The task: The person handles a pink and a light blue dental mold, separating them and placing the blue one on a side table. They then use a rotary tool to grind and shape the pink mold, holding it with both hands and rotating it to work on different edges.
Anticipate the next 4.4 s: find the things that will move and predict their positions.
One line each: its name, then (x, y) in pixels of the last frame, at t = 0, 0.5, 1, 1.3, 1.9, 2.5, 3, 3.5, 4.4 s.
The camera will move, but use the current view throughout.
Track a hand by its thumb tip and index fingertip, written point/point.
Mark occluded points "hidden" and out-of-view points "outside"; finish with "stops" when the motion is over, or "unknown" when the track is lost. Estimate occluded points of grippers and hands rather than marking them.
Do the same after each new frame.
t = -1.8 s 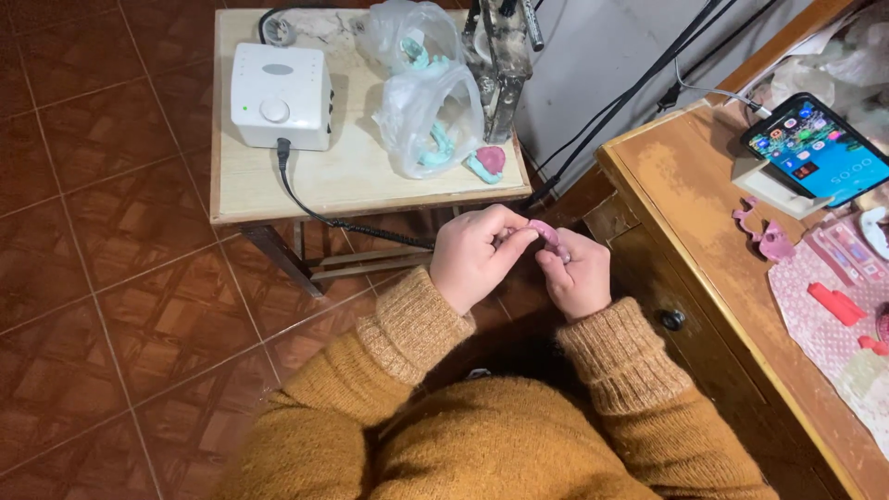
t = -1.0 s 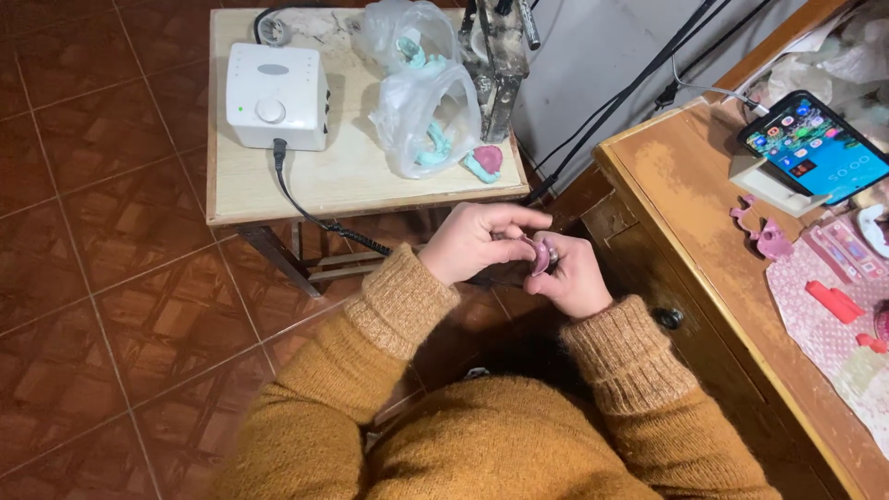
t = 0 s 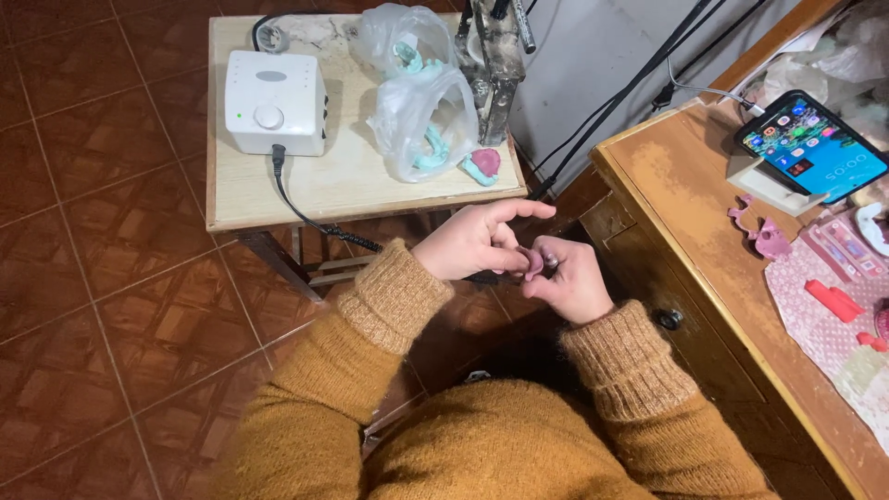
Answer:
pink horseshoe-shaped dental mold: (533, 262) (527, 250) (523, 247) (521, 244) (520, 245) (532, 252) (545, 262) (547, 251) (556, 263)
corded rotary tool handpiece: (550, 261) (563, 254) (555, 252) (555, 256) (551, 251) (548, 258) (582, 250) (576, 257) (568, 263)
left hand: (523, 262)/(550, 212) (528, 248)/(519, 257) (522, 251)/(499, 262) (522, 249)/(495, 260) (520, 250)/(493, 251) (528, 255)/(510, 263) (544, 279)/(549, 218) (552, 289)/(558, 223) (560, 310)/(564, 238)
right hand: (512, 288)/(536, 274) (536, 252)/(562, 264) (522, 255)/(548, 255) (524, 255)/(548, 257) (517, 255)/(547, 254) (518, 263)/(547, 262) (552, 249)/(548, 255) (550, 261)/(558, 271) (544, 270)/(549, 277)

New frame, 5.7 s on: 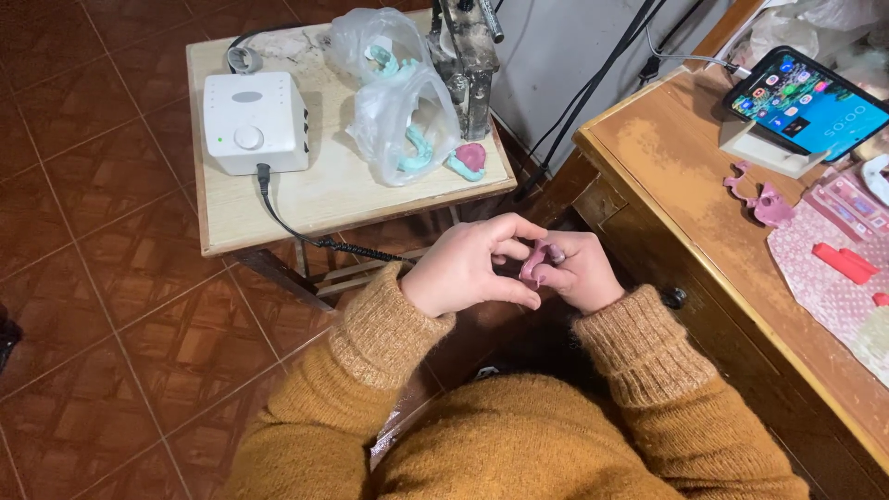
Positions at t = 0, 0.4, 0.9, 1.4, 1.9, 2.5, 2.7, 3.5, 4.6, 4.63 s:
corded rotary tool handpiece: (554, 254) (556, 254) (553, 256) (551, 260) (556, 254) (563, 256) (551, 264) (547, 275) stops
left hand: (535, 304)/(544, 240) (533, 308)/(546, 242) (535, 307)/(546, 241) (532, 300)/(539, 234) (532, 305)/(546, 239) (533, 290)/(533, 228) (534, 283)/(532, 228) stops
right hand: (532, 270)/(531, 270) (531, 273)/(535, 272) (526, 272)/(529, 273) (525, 268)/(531, 273) (528, 272)/(532, 271) (542, 269)/(553, 272) (531, 283)/(545, 277) (544, 283)/(529, 297) (552, 287)/(535, 294) (552, 287)/(538, 293)

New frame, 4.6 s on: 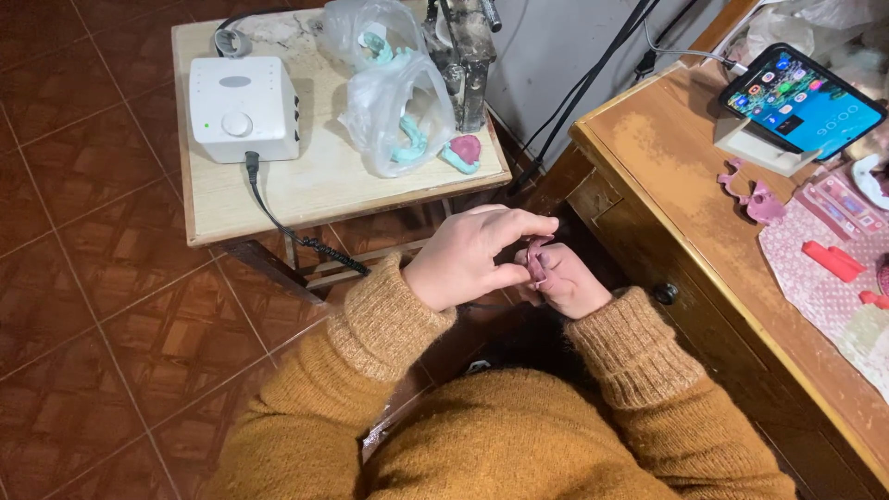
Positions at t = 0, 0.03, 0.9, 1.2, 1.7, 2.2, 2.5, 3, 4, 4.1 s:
pink horseshoe-shaped dental mold: (535, 261) (535, 261) (522, 261) (521, 255) (529, 247) (513, 236) (528, 242) (522, 230) (524, 255) (525, 252)
corded rotary tool handpiece: (546, 271) (546, 271) (560, 251) (548, 259) (558, 263) (582, 247) (598, 246) (616, 249) (608, 247) (604, 242)
left hand: (530, 271)/(549, 222) (530, 272)/(549, 223) (529, 297)/(550, 229) (526, 278)/(550, 219) (527, 247)/(547, 209) (531, 251)/(527, 190) (528, 247)/(537, 222) (520, 253)/(526, 248) (517, 273)/(527, 260) (522, 273)/(528, 258)
right hand: (550, 282)/(531, 289) (550, 282)/(534, 288) (525, 286)/(525, 255) (524, 294)/(530, 269) (523, 271)/(556, 266) (541, 242)/(537, 243) (569, 225)/(564, 250) (571, 248)/(576, 239) (562, 245)/(556, 245) (560, 241)/(555, 238)

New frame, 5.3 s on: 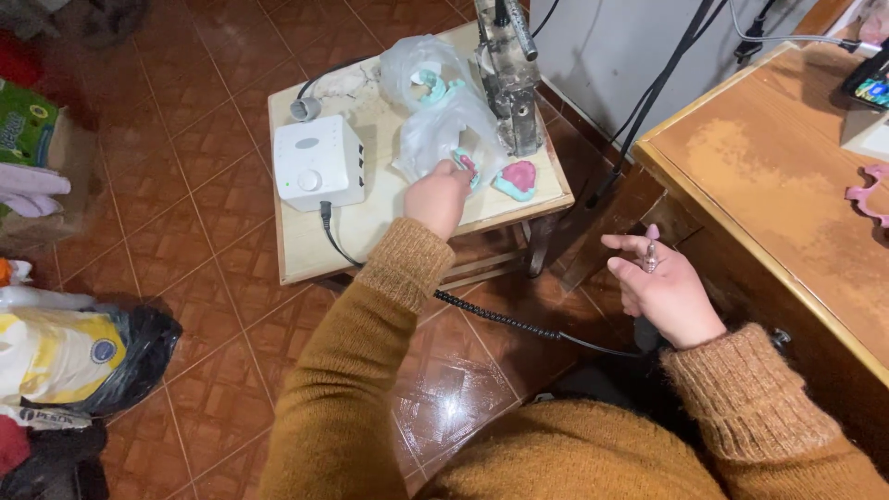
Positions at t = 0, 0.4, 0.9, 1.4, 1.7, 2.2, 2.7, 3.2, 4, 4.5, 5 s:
pink dental palate plate: (518, 175) (530, 172) (520, 176) (513, 156) (529, 232) (531, 291) (535, 296) (538, 292) (537, 294) (550, 293) (554, 295)
corded rotary tool handpiece: (649, 264) (650, 262) (648, 268) (642, 261) (600, 258) (569, 296) (575, 298) (579, 287) (582, 282) (586, 290) (587, 295)
left hand: (465, 190)/(467, 181) (535, 180)/(530, 170) (523, 181)/(521, 163) (513, 165)/(508, 157) (529, 234)/(537, 217) (528, 297)/(541, 273) (530, 301)/(540, 276) (531, 293)/(539, 271) (525, 293)/(532, 275) (538, 294)/(542, 278) (543, 297)/(548, 281)
right hand: (615, 263)/(605, 246) (617, 264)/(605, 248) (613, 268)/(598, 257) (613, 261)/(606, 264) (576, 261)/(578, 256) (530, 311)/(539, 278) (531, 303)/(549, 287) (546, 290)/(550, 287) (540, 286)/(577, 286) (549, 293)/(565, 290) (559, 303)/(571, 303)

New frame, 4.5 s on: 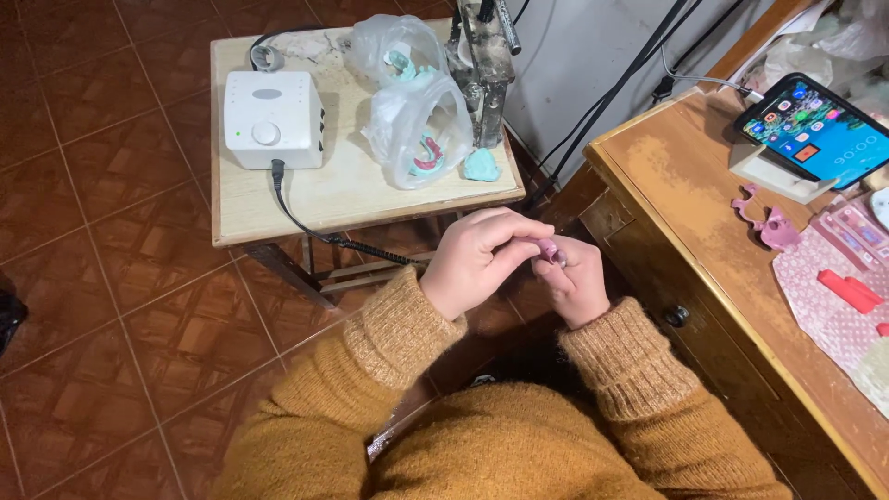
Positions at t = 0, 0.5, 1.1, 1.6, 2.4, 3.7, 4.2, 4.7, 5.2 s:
pink dental palate plate: (543, 247) (546, 250) (546, 254) (529, 255) (534, 263) (521, 256) (520, 248) (521, 255) (528, 271)
left hand: (536, 246)/(543, 230) (539, 249)/(547, 233) (539, 255)/(549, 240) (542, 255)/(547, 244) (543, 259)/(543, 247) (533, 257)/(536, 240) (528, 255)/(536, 240) (523, 241)/(522, 233) (531, 256)/(530, 249)
right hand: (531, 257)/(538, 260) (543, 263)/(542, 272) (543, 266)/(543, 274) (534, 271)/(553, 266) (536, 278)/(569, 271) (523, 271)/(564, 264) (527, 258)/(551, 259) (522, 269)/(544, 270) (520, 282)/(553, 271)

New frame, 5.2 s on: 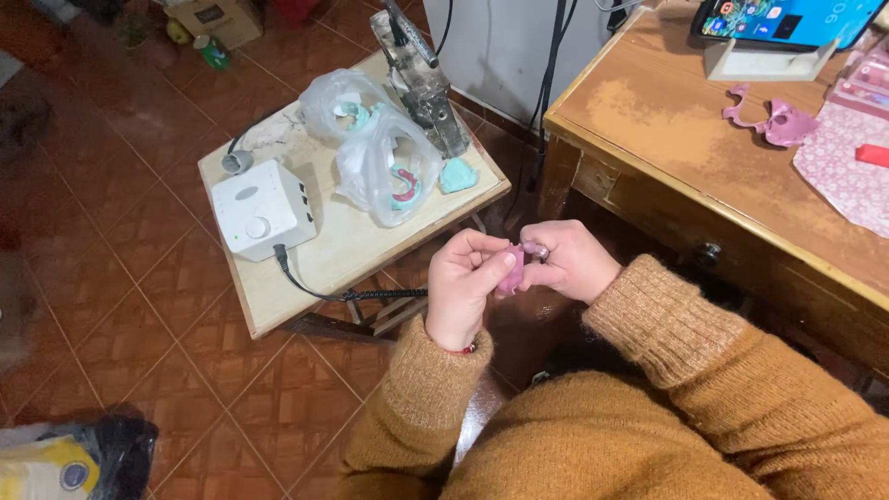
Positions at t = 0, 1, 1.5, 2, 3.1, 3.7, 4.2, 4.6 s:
pink dental palate plate: (511, 269) (503, 252) (496, 245) (496, 238) (509, 253) (488, 254) stops
left hand: (509, 255)/(505, 248) (499, 243)/(493, 232) (494, 236)/(487, 226) (492, 231)/(484, 221) (506, 244)/(501, 233) (492, 247)/(488, 228) (488, 244)/(492, 235) (485, 243)/(489, 235)
right hand: (511, 281)/(542, 257) (509, 258)/(519, 280) (507, 270)/(521, 271) (504, 258)/(529, 262) (504, 285)/(501, 251) (508, 271)/(544, 253) (497, 269)/(497, 270) (498, 267)/(500, 270)

